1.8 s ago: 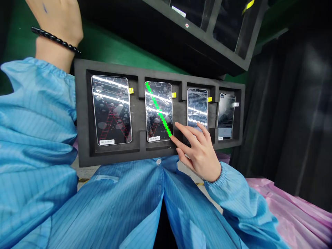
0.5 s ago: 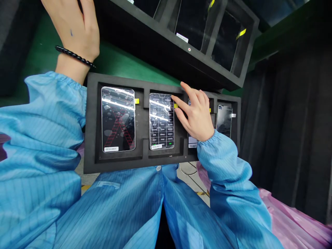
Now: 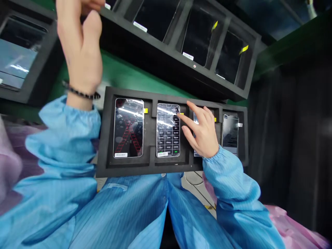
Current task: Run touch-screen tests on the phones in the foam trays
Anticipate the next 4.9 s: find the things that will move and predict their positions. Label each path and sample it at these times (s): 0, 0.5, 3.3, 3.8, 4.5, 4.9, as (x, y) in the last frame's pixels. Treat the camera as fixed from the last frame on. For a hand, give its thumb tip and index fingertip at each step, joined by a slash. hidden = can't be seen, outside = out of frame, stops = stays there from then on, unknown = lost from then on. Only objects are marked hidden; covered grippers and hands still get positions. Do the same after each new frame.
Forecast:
left hand: (93, 19)/(110, 11) outside unknown
right hand: (183, 127)/(178, 116) (145, 112)/(142, 102) (132, 143)/(131, 133) (141, 164)/(138, 151) (194, 130)/(183, 124) (176, 128)/(172, 118)

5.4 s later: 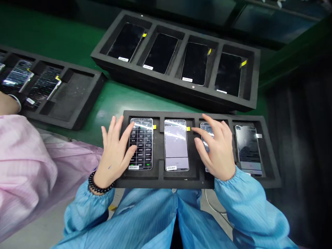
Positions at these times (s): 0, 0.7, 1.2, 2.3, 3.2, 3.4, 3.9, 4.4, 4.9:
left hand: (136, 145)/(136, 122) (152, 126)/(148, 113) (152, 128)/(148, 111) (152, 136)/(150, 106) (125, 152)/(133, 127) (137, 143)/(145, 126) (141, 144)/(147, 127) (119, 154)/(127, 132) (122, 198)/(126, 166)
right hand: (195, 138)/(191, 130) (192, 136)/(184, 132) (192, 138)/(184, 136) (192, 147)/(183, 146) (196, 145)/(192, 125) (189, 139)/(184, 127) (189, 138)/(185, 125) (195, 150)/(187, 144) (175, 184)/(167, 169)

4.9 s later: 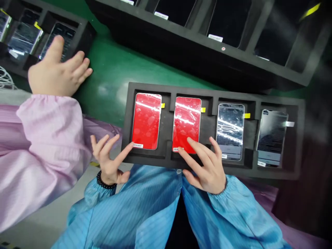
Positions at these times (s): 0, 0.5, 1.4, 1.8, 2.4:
left hand: (129, 173)/(132, 144) (131, 172)/(133, 145) (129, 170)/(136, 148) (125, 172)/(130, 151) (158, 140)/(167, 118)
right hand: (184, 166)/(177, 150) (180, 166)/(174, 149) (181, 164)/(177, 149) (182, 165)/(191, 146) (210, 112)/(204, 108)

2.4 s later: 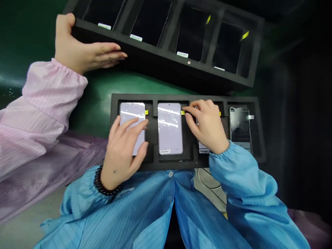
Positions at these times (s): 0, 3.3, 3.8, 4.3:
smartphone with lit test screen: (170, 129) hidden hidden (208, 199)
clear screen film with yellow tab: (170, 129) (198, 223) (212, 238) (211, 227)
right hand: (187, 113)/(183, 110) outside outside outside

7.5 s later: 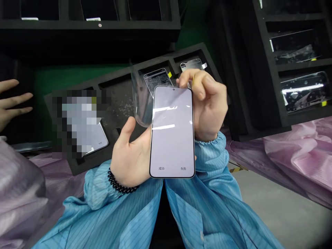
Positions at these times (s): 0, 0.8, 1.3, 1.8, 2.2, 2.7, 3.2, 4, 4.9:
smartphone with lit test screen: (173, 132) (136, 106) (129, 104) stops
smartphone with lit test screen: (85, 127) (85, 127) (77, 132) (114, 122) (165, 135) (168, 133) (175, 136) (185, 136) (185, 128)
clear screen film with yellow tab: (144, 97) (136, 106) (129, 104) stops
clear screen film with yellow tab: (85, 127) (85, 127) (77, 132) (114, 122) (165, 135) (171, 136) (180, 133) (159, 86) (187, 127)
left hand: (135, 114)/(169, 113) (120, 102)/(127, 99) (88, 119)/(68, 106) (86, 71)/(147, 89) (157, 99)/(197, 118) (153, 103)/(188, 115) (176, 109)/(186, 110) (152, 94)/(187, 102) (167, 98)/(191, 99)
right hand: (214, 66)/(197, 103) (215, 88)/(200, 98) (210, 89)/(198, 99) (213, 90)/(199, 101) (203, 100)/(198, 109) (223, 151)/(201, 147) (192, 102)/(194, 111) (220, 72)/(199, 74) (231, 70)/(210, 101)

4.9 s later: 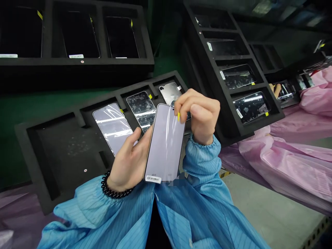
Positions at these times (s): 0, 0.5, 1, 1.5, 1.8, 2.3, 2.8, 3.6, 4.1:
smartphone with lit test screen: (165, 144) (154, 148) (140, 153) (69, 151) (67, 146) stops
clear screen film with yellow tab: (166, 144) (154, 157) (141, 154) (69, 151) (67, 146) stops
right hand: (188, 102)/(179, 123) (140, 206)/(152, 210) unknown

